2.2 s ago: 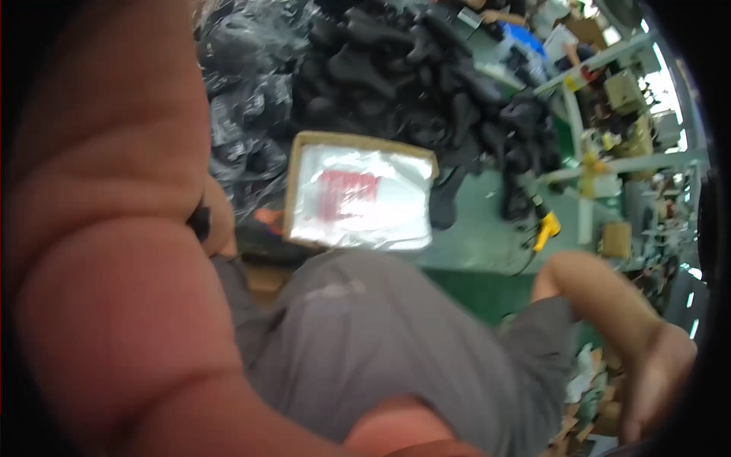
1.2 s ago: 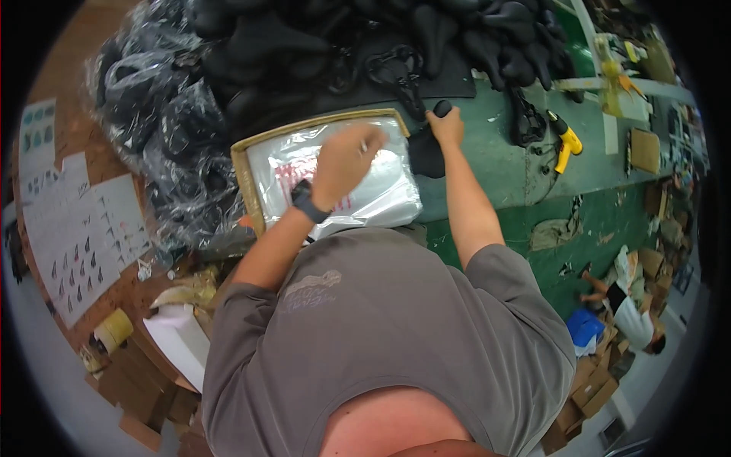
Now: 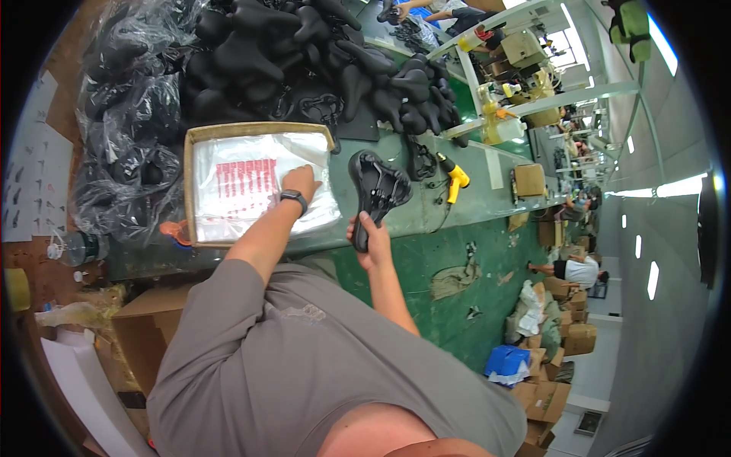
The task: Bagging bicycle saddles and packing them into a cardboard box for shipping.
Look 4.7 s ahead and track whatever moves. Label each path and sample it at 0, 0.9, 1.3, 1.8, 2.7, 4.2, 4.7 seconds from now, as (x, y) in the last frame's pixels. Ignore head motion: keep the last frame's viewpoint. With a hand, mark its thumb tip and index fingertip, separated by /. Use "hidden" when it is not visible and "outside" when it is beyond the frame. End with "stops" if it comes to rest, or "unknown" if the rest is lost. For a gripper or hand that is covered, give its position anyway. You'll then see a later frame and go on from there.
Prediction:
black bicycle saddle: (376, 191) (293, 173) (143, 84) hidden hidden hidden hidden
black bicycle saddle: (322, 112) hidden hidden (329, 129) (358, 234) (136, 44) hidden
clear plastic bag: (263, 185) (283, 160) (162, 98) hidden hidden hidden hidden
clear plastic bag: hidden hidden hidden (266, 160) (262, 186) (135, 47) hidden
left hand: (320, 183)/(308, 175) (270, 220)/(275, 220) (192, 148)/(192, 132) (272, 150)/(272, 149) (312, 175)/(306, 178) (163, 81)/(150, 80) (318, 194)/(309, 189)
right hand: (363, 213)/(361, 216) (312, 209)/(319, 185) (266, 179)/(244, 160) (334, 166)/(351, 153) (358, 248)/(352, 255) (356, 181)/(358, 173) (343, 113)/(368, 100)

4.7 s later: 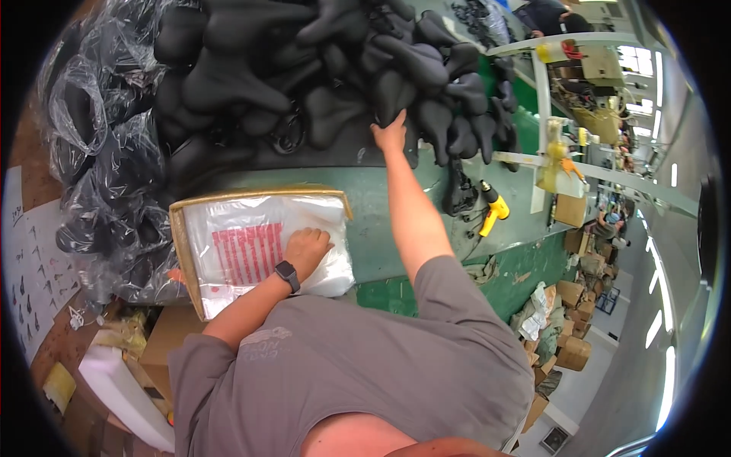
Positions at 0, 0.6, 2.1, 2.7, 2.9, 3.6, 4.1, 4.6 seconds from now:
black bicycle saddle: (391, 96) (369, 258) (430, 308) (459, 243) (447, 241) (368, 289) (298, 302) (221, 364)
clear plastic bag: (265, 249) (264, 245) (211, 252) (242, 218) (224, 235) (247, 236) (282, 323) (210, 345)
left hand: (333, 250)/(322, 244) (311, 235)/(314, 233) (46, 236)/(47, 220) (277, 272)/(281, 247) (274, 262)/(269, 234) (290, 249)/(283, 246) (271, 304)/(284, 304) (231, 357)/(237, 347)
right hand: (374, 126)/(408, 110) (363, 280)/(363, 265) (284, 331)/(272, 317) (442, 238)/(454, 229) (434, 224)/(444, 218) (366, 283)/(362, 287) (321, 308)/(308, 288) (282, 368)/(255, 342)

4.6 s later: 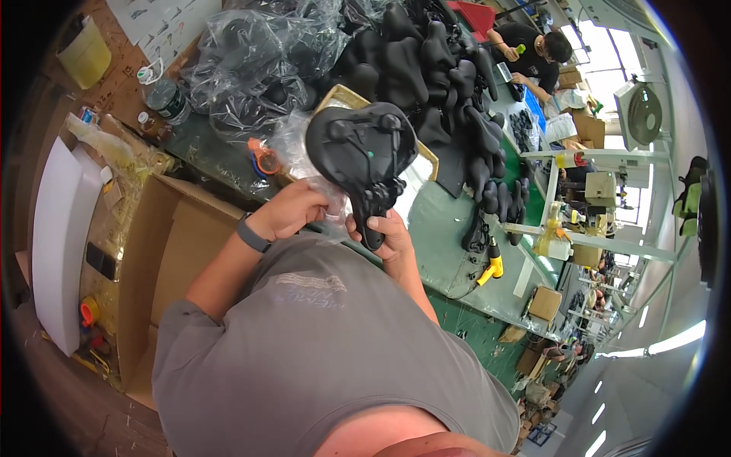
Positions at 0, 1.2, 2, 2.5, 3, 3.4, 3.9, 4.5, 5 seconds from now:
black bicycle saddle: (362, 158) outside outside hidden hidden hidden hidden hidden hidden
black bicycle saddle: (432, 128) (432, 128) (432, 145) (411, 272) (395, 194) (393, 185) (313, 18) hidden hidden
black bicycle saddle: hidden (369, 81) (369, 81) (369, 81) (369, 81) (369, 81) (367, 89) (366, 97) (463, 140)
clear plastic bag: (311, 171) outside outside hidden hidden hidden hidden hidden hidden
clear plastic bag: hidden (365, 157) (365, 157) (370, 165) (373, 174) (453, 205) (327, 18) hidden hidden
left hand: (325, 191)/(340, 187) outside (400, 211)/(396, 201) (401, 190)/(396, 188) (379, 175)/(378, 178) (393, 212)/(398, 218) (326, 52)/(334, 47) (353, 160)/(356, 156) (354, 183)/(362, 170)
right hand: (373, 224)/(355, 196) (433, 134)/(444, 125) (452, 172)/(431, 166) (405, 269)/(406, 271) (401, 234)/(422, 209) (413, 216)/(410, 202) (398, 160)/(404, 130) (368, 124)/(378, 104) (465, 185)/(452, 181)

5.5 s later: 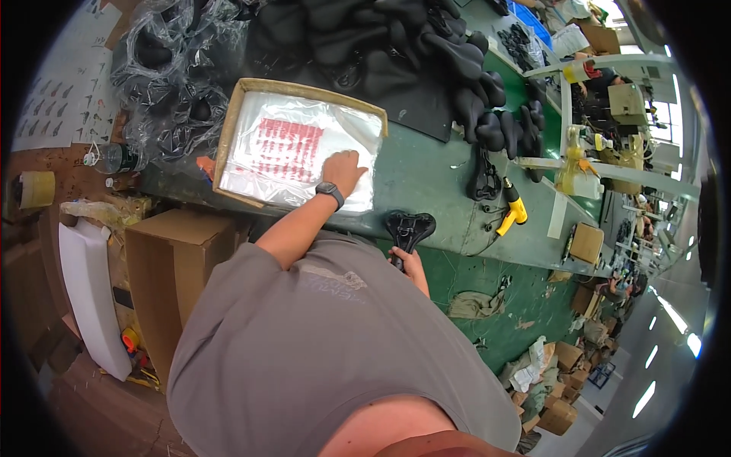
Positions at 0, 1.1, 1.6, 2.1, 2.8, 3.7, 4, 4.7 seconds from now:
black bicycle saddle: (408, 231) (349, 117) (149, 30) hidden hidden hidden hidden hidden
black bicycle saddle: (385, 74) (385, 74) (385, 74) (399, 82) (416, 213) (335, 171) (333, 116) hidden
black bicycle saddle: hidden hidden hidden hidden (345, 45) (345, 45) (345, 45) (394, 49)
clear plastic bag: (299, 152) (350, 134) (158, 35) hidden hidden hidden hidden hidden
clear plastic bag: hidden hidden (299, 152) (299, 152) (300, 151) (308, 163) (331, 137) hidden
left hand: (363, 168)/(353, 163) (282, 208)/(290, 203) (139, 32)/(145, 31) (322, 147)/(323, 141) (354, 162)/(347, 162) (332, 169)/(333, 164) (276, 191)/(291, 196) (223, 24)/(223, 22)
right hand: (393, 247)/(396, 246) (353, 162)/(355, 143) (366, 102)/(369, 84) (411, 99)/(414, 73) (416, 235)/(408, 239) (355, 195)/(366, 153) (355, 159)/(353, 136) (404, 76)/(418, 72)

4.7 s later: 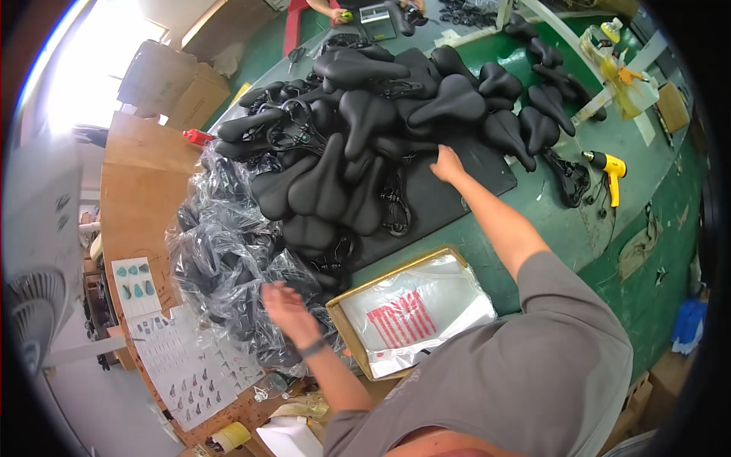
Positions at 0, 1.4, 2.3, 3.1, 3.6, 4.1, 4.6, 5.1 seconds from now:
black bicycle saddle: (402, 147) (516, 289) (525, 253) (530, 271) (454, 308) (337, 293) (227, 268) hidden
black bicycle saddle: hidden hidden hidden hidden hidden hidden (336, 178) (340, 195)
clear plastic bag: (411, 314) (411, 314) (411, 314) (413, 319) (406, 376) (323, 344) (221, 287) hidden
left hand: (272, 291)/(270, 283) (558, 342)/(535, 322) (495, 300)/(482, 280) (434, 292)/(435, 292) (437, 343)/(435, 338) (366, 346)/(343, 330) (235, 298)/(229, 297) (412, 326)/(408, 317)
right hand: (433, 163)/(438, 145) (563, 367)/(587, 319) (548, 306)/(568, 267) (546, 297)/(536, 282) (482, 311)/(464, 281) (397, 330)/(379, 312) (381, 178)/(365, 148) (379, 189)/(364, 163)

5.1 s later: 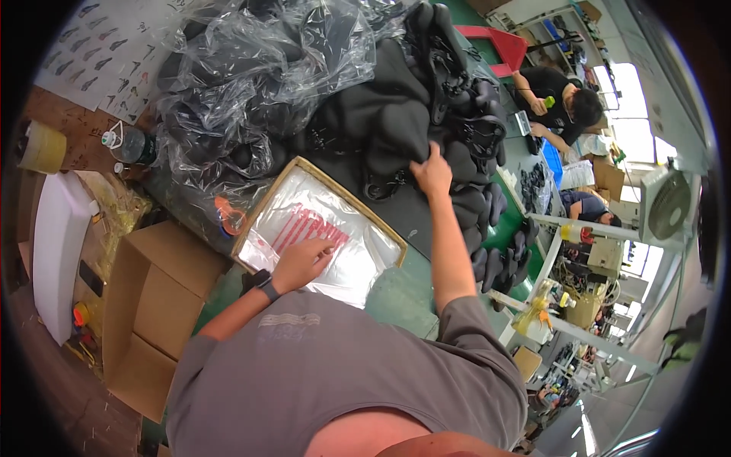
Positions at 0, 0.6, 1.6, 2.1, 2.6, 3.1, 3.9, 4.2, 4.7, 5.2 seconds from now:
black bicycle saddle: (404, 131) (393, 318) (355, 271) (356, 61) hidden hidden hidden hidden hidden hidden
black bicycle saddle: hidden (390, 148) (390, 148) (390, 148) (390, 148) (424, 232) (393, 315) (368, 273) (357, 262) (369, 99)
clear plastic bag: (318, 238) (318, 234) (367, 305) (356, 69) hidden hidden hidden hidden hidden hidden
clear plastic bag: hidden hidden hidden (316, 241) (316, 241) (316, 241) (321, 240) (314, 230) (371, 307) (356, 98)
left hand: (329, 258)/(331, 248) (360, 273)/(354, 267) (348, 338)/(351, 333) (332, 52)/(336, 45) (316, 238)/(317, 229) (358, 278)/(354, 270) (352, 269)/(346, 265) (332, 251)/(331, 250) (344, 330)/(347, 325) (330, 122)/(347, 100)
right hand: (417, 165)/(435, 146) (372, 336)/(401, 327) (361, 305)/(370, 276) (402, 181)/(425, 156) (406, 150)/(411, 139) (407, 258)/(429, 251) (385, 334)/(383, 325) (355, 304)/(367, 285) (360, 294)/(366, 269) (334, 332)/(326, 293)

